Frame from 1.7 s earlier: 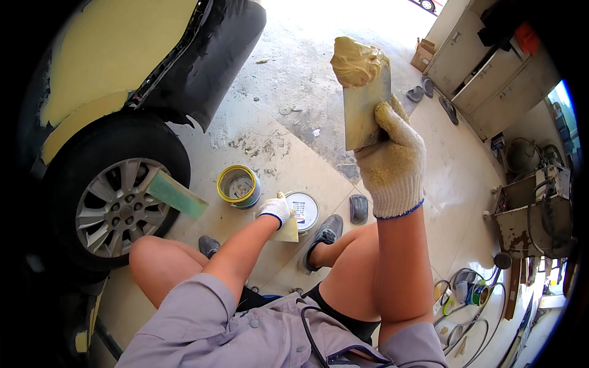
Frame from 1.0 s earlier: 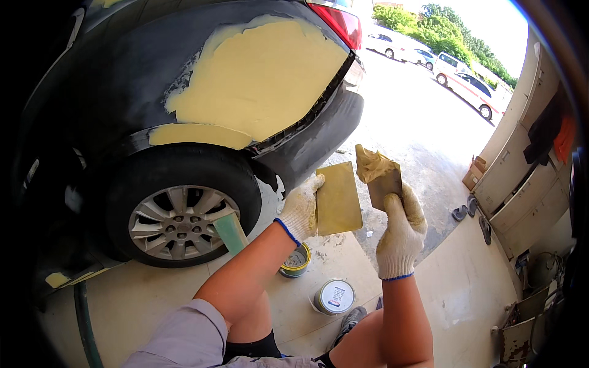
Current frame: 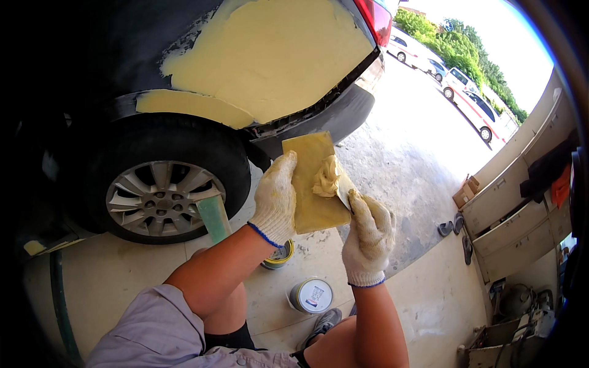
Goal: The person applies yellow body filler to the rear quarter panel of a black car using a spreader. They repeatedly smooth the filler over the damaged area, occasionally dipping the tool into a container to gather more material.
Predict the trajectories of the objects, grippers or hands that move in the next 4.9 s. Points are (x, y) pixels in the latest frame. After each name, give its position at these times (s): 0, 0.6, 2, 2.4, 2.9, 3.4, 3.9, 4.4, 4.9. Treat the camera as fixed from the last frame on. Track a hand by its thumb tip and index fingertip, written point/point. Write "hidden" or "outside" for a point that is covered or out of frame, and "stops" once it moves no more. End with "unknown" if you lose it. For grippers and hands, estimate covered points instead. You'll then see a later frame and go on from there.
gray metal putty spreader: (345, 188) (367, 187) (356, 237) (370, 230) (370, 227) (360, 236) (359, 207) (381, 215) (402, 223)
yellow-stained filler mixing plate: (315, 182) (312, 187) (337, 189) (341, 187) (323, 195) (321, 199) (288, 166) (335, 188) (416, 229)
left hand: (292, 155)/(318, 152) (295, 164)/(318, 162) (312, 162)/(332, 167) (316, 160)/(333, 165) (302, 171)/(324, 176) (310, 171)/(328, 178) (300, 165)/(307, 164) unknown
right hand: (356, 218)/(353, 197) (362, 217)/(371, 196) (359, 221)/(355, 240) (366, 220)/(361, 244) (360, 220)/(354, 244) (360, 219)/(350, 251) (352, 229)/(358, 222) (407, 263)/(415, 252) (428, 279)/(443, 265)

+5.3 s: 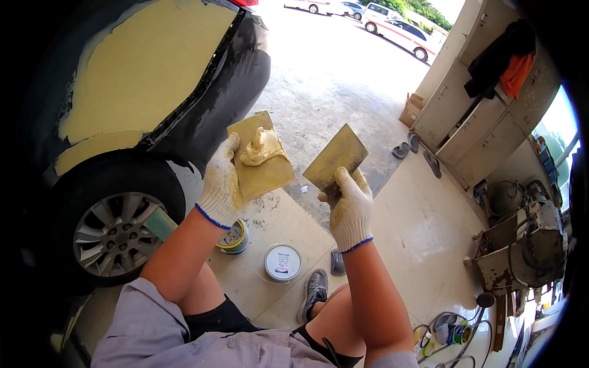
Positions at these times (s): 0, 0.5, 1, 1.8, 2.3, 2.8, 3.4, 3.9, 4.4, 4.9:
gray metal putty spreader: (335, 161) (244, 165) (219, 162) (186, 175) (238, 165) (261, 152) (250, 164) (254, 168) hidden hidden
yellow-stained filler mixing plate: (260, 155) (219, 207) (204, 198) (163, 193) (213, 193) (232, 189) (231, 190) (240, 191) (212, 172) (234, 186)
white and blue hardener tube: hidden hidden hidden (365, 307) (369, 257) (214, 262) (219, 246) (217, 249) (235, 231) (239, 216)
left hand: (236, 136)/(263, 136) (188, 188)/(212, 181) (176, 182)/(198, 176) (161, 186)/(170, 181) (197, 172)/(218, 174) (209, 167)/(234, 164) (207, 174)/(227, 169) (215, 177)/(230, 178) (187, 164)/(202, 168) (215, 175)/(226, 180)
right hand: (340, 173)/(336, 164) (245, 186)/(241, 184) (264, 193)/(259, 194) (360, 321)/(370, 317) (367, 264)/(370, 262) (252, 247)/(242, 237) (239, 244)/(242, 247) (240, 247)/(243, 235) (251, 225)/(263, 221) (255, 213)/(275, 212)

